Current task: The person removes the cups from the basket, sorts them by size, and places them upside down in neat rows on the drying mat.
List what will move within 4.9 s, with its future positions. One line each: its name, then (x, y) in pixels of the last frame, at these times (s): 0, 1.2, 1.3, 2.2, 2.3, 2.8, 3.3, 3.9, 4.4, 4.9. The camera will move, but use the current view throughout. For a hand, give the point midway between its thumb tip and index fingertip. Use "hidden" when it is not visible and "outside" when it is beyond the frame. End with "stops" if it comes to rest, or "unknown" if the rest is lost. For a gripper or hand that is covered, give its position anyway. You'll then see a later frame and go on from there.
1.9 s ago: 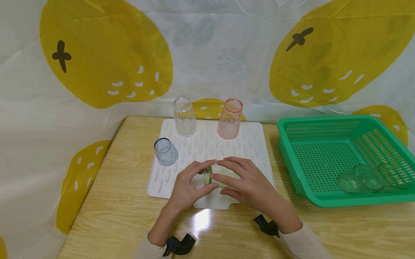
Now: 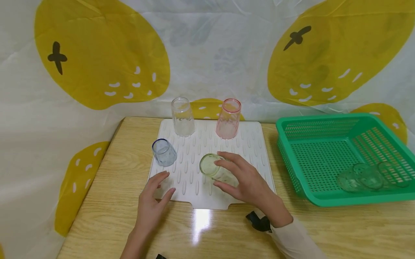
green drinking glass: (215, 167) (199, 150) (199, 150) (195, 151) stops
left hand: (175, 183) (161, 186) stops
right hand: (218, 174) (204, 154) (203, 154) (200, 154) (201, 153) (201, 153) (203, 154) (204, 154) (221, 153) (265, 152)

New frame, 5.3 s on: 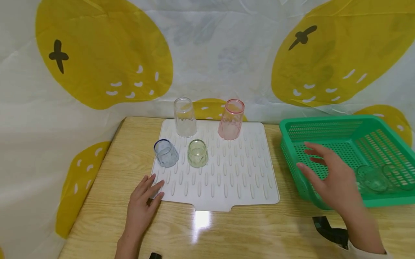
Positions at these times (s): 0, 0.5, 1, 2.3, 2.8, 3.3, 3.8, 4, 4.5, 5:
green drinking glass: (365, 182) (365, 182) (365, 182) (360, 183) (362, 178) (363, 161) (353, 152) (344, 150) (318, 146) (282, 148)
right hand: (307, 155) (347, 152) (378, 149) (361, 175) (366, 169) (371, 158) (362, 158) (353, 161) (328, 161) (294, 163)

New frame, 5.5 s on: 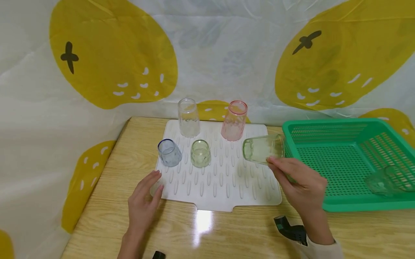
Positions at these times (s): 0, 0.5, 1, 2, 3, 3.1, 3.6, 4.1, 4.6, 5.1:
green drinking glass: (264, 149) (251, 153) (237, 162) (228, 170) (234, 177) (234, 177) (232, 180) (230, 182) (232, 174) (239, 162)
left hand: (166, 182) (193, 180) (215, 176) (219, 171) (225, 177) (225, 178) (226, 181) (227, 182) (205, 183) (175, 183)
right hand: (276, 165) (263, 170) (248, 181) (241, 187) (232, 186) (230, 188) (228, 191) (227, 193) (234, 184) (244, 171)

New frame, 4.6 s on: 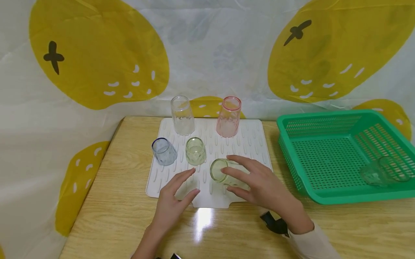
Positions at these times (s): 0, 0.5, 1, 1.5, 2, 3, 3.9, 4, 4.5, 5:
green drinking glass: (227, 172) (234, 160) (234, 151) (232, 149) (230, 149) (227, 151) stops
left hand: (200, 181) (171, 182) (164, 186) stops
right hand: (229, 182) (238, 168) (241, 158) (240, 154) (238, 155) stops

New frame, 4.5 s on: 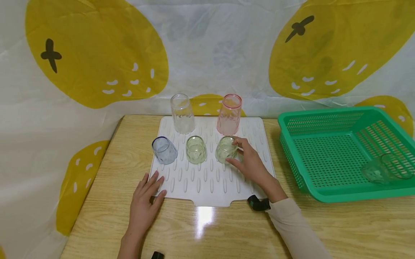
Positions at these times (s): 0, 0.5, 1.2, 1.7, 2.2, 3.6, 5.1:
right hand: (235, 153) (236, 152) (237, 153) (238, 152) (252, 148) (364, 144) (385, 157)

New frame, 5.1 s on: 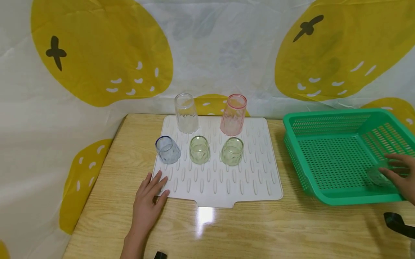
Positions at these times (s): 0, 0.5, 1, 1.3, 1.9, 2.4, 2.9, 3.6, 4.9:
green drinking glass: (389, 173) (389, 174) (385, 174) (384, 166) (371, 156) (363, 156) (355, 156) (339, 160) (243, 176)
right hand: (392, 160) (385, 168) (392, 162) (399, 156) (387, 149) (371, 149) (355, 148) (326, 152) (255, 183)

